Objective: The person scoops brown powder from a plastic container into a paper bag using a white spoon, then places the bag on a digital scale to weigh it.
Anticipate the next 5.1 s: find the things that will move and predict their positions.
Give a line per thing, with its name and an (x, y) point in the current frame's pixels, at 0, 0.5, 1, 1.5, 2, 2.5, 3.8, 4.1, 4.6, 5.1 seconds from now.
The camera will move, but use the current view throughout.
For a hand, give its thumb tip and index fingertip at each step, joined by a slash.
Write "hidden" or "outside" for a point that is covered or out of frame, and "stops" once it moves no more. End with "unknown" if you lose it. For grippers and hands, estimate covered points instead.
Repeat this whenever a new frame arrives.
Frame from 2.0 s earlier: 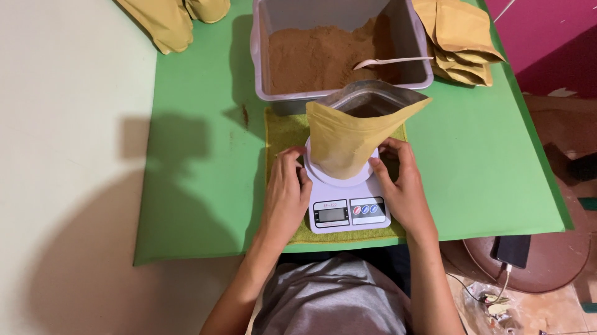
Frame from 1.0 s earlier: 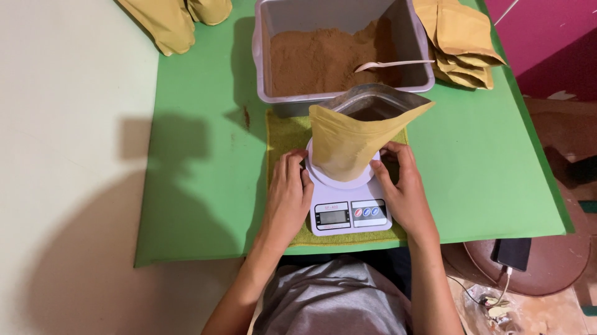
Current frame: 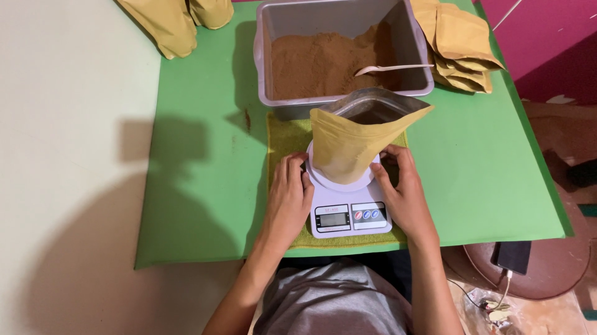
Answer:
right hand: (373, 164)/(378, 152) (373, 164)/(378, 152) (373, 163)/(378, 153) (354, 195)/(388, 154) (377, 184)/(379, 160) stops

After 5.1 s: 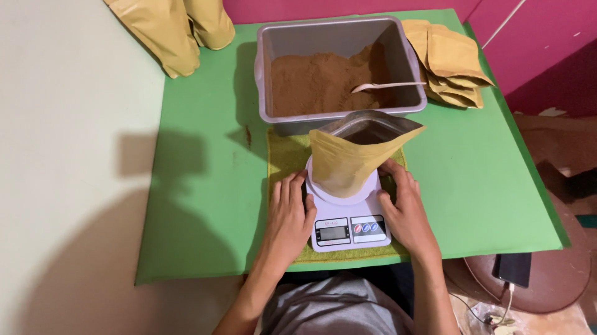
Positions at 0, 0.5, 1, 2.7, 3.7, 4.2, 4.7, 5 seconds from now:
open yellow-brown paper pouch: (353, 154) (353, 154) (354, 154) (336, 171) (340, 162) (343, 160) (338, 164) (337, 164)
white digital kitchen scale: (347, 208) (347, 208) (348, 209) (470, 172) stops
left hand: (308, 198)/(307, 174) (309, 199)/(304, 181) (326, 181)/(316, 162) (310, 199)/(307, 191) (307, 197)/(309, 194) (310, 195)/(310, 191) stops
right hand: (381, 196)/(381, 162) (383, 198)/(388, 164) (332, 214)/(404, 167) (475, 185)/(568, 138) unknown

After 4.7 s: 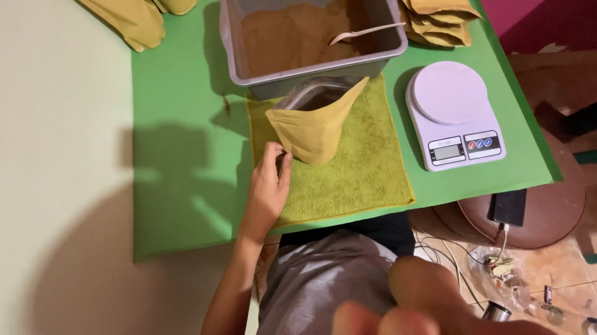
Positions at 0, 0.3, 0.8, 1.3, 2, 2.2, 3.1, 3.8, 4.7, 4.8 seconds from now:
open yellow-brown paper pouch: (314, 123) (314, 123) (312, 123) (310, 122) (313, 126) (314, 125) (318, 117) (329, 104) (315, 110) (317, 127)
left hand: (290, 157)/(288, 155) (289, 157)/(287, 157) (288, 158)/(287, 157) (286, 157)/(285, 156) (284, 161)/(288, 159) (285, 161)/(288, 156) (283, 138)/(285, 138) (297, 143)/(296, 133) (288, 153)/(284, 137) (287, 154)/(285, 141)
right hand: outside/(587, 260) (547, 277)/(527, 262) unknown

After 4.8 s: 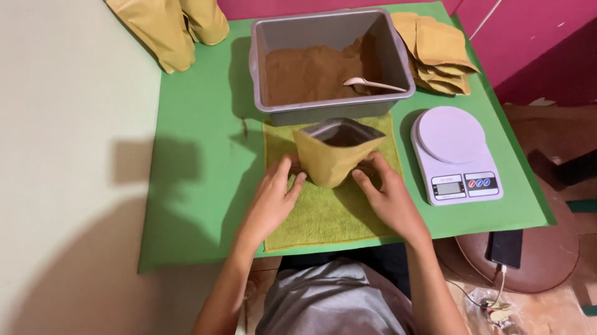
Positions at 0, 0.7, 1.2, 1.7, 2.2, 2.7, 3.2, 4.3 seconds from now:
open yellow-brown paper pouch: (334, 154) (362, 103) (337, 153) (360, 119) (333, 158) (345, 162) (337, 154) (356, 149)
left hand: (304, 176)/(302, 165) (305, 145)/(304, 145) (304, 171)/(305, 156) (311, 152)/(307, 139) (301, 175)/(305, 173) (304, 175)/(305, 160) (304, 177)/(307, 174) (319, 154)/(324, 159)
right hand: (350, 170)/(350, 162) (386, 143)/(386, 139) (354, 169)/(355, 164) (385, 148)/(387, 138) (352, 168)/(350, 167) (371, 176)/(370, 148) (353, 171)/(355, 169) (385, 88)/(393, 83)

